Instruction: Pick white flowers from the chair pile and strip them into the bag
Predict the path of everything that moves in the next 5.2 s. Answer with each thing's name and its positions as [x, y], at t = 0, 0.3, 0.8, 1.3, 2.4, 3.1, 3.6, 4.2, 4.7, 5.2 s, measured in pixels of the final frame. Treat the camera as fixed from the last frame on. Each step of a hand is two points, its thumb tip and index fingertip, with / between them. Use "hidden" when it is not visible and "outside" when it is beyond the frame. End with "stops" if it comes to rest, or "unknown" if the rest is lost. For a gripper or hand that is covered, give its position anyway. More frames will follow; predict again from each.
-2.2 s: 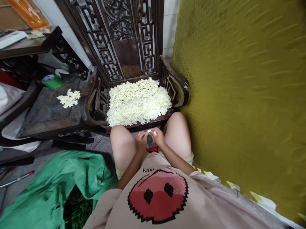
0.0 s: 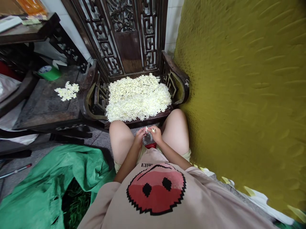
small bunch of cream flower bits: [153, 130] [153, 131] [153, 130] [153, 130] [150, 136] stops

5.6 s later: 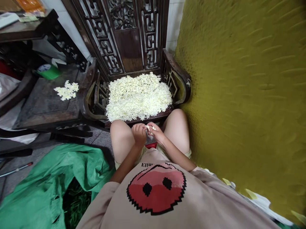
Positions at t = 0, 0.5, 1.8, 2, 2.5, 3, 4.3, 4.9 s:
white flower piece: [148, 128] [157, 140] [174, 165] [176, 168] [176, 171] [171, 169] [157, 138] [150, 132]
small bunch of cream flower bits: [154, 128] [164, 138] [180, 160] [181, 162] [182, 164] [179, 165] [163, 135] [154, 129]
left hand: [144, 127]/[146, 129] [153, 139]/[152, 139] [168, 163]/[168, 159] [170, 165]/[169, 162] [171, 169]/[172, 170] [166, 169]/[163, 168] [156, 137]/[153, 140] [148, 129]/[146, 133]
right hand: [149, 127]/[147, 127] [161, 142]/[156, 137] [181, 171]/[166, 156] [182, 174]/[167, 159] [183, 180]/[167, 160] [177, 178]/[164, 157] [157, 135]/[156, 138] [147, 130]/[149, 132]

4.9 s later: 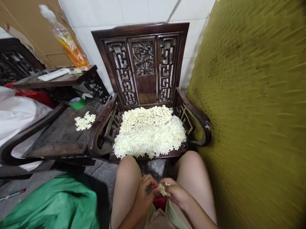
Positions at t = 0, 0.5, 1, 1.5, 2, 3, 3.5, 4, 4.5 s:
white flower piece: [163, 190] [171, 219] outside [174, 210] [171, 218] outside outside outside [173, 173]
small bunch of cream flower bits: [167, 184] [181, 210] outside outside [190, 221] outside outside outside [186, 180]
left hand: [161, 185]/[157, 189] [168, 217]/[167, 219] outside [166, 219]/[167, 212] [169, 228]/[168, 201] outside/[166, 227] outside [129, 214]/[129, 211] [165, 203]/[163, 206]
right hand: [159, 187]/[161, 187] [170, 219]/[170, 212] outside [180, 209]/[178, 218] [177, 214]/[173, 210] outside outside outside [175, 176]/[176, 178]

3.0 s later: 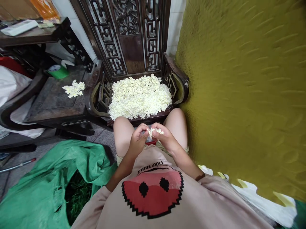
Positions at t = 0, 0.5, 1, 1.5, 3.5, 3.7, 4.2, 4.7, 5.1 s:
white flower piece: [151, 132] [147, 142] [173, 128] [156, 114] hidden hidden hidden hidden hidden
small bunch of cream flower bits: [160, 132] [158, 138] [182, 128] [164, 117] [170, 103] [164, 105] [154, 110] [160, 105] [154, 87]
left hand: [149, 132]/[150, 133] [145, 140]/[144, 141] [127, 132]/[127, 135] [152, 136]/[151, 139] unknown
right hand: [153, 132]/[153, 132] [150, 142]/[150, 141] [174, 128]/[172, 131] [157, 115]/[158, 118] [170, 96]/[170, 99] [163, 100]/[164, 103] [152, 103]/[153, 107] [157, 100]/[158, 103] [151, 80]/[152, 86]

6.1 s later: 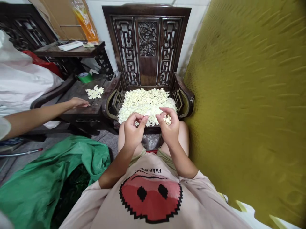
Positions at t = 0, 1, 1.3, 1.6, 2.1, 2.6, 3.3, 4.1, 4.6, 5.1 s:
small bunch of cream flower bits: [167, 120] [164, 122] [165, 123] [167, 124] [169, 124] [169, 127] [169, 130] [174, 128] [171, 131] [170, 131]
white flower piece: [152, 118] [151, 119] [153, 118] [155, 118] [157, 120] [155, 123] [155, 126] [165, 123] [159, 125] [158, 125]
left hand: [149, 117]/[145, 121] [151, 120]/[149, 121] [154, 119]/[150, 122] [157, 119]/[151, 123] [157, 119]/[153, 123] [154, 123]/[152, 125] [155, 127]/[152, 127] [141, 121]/[141, 124] [153, 126]/[154, 127] [152, 125]/[156, 126]
right hand: [156, 115]/[156, 112] [152, 119]/[149, 117] [154, 118]/[152, 119] [156, 119]/[154, 120] [159, 119]/[156, 121] [157, 122]/[154, 124] [157, 126]/[154, 126] [165, 123]/[164, 125] [162, 124]/[160, 126] [161, 125]/[159, 126]

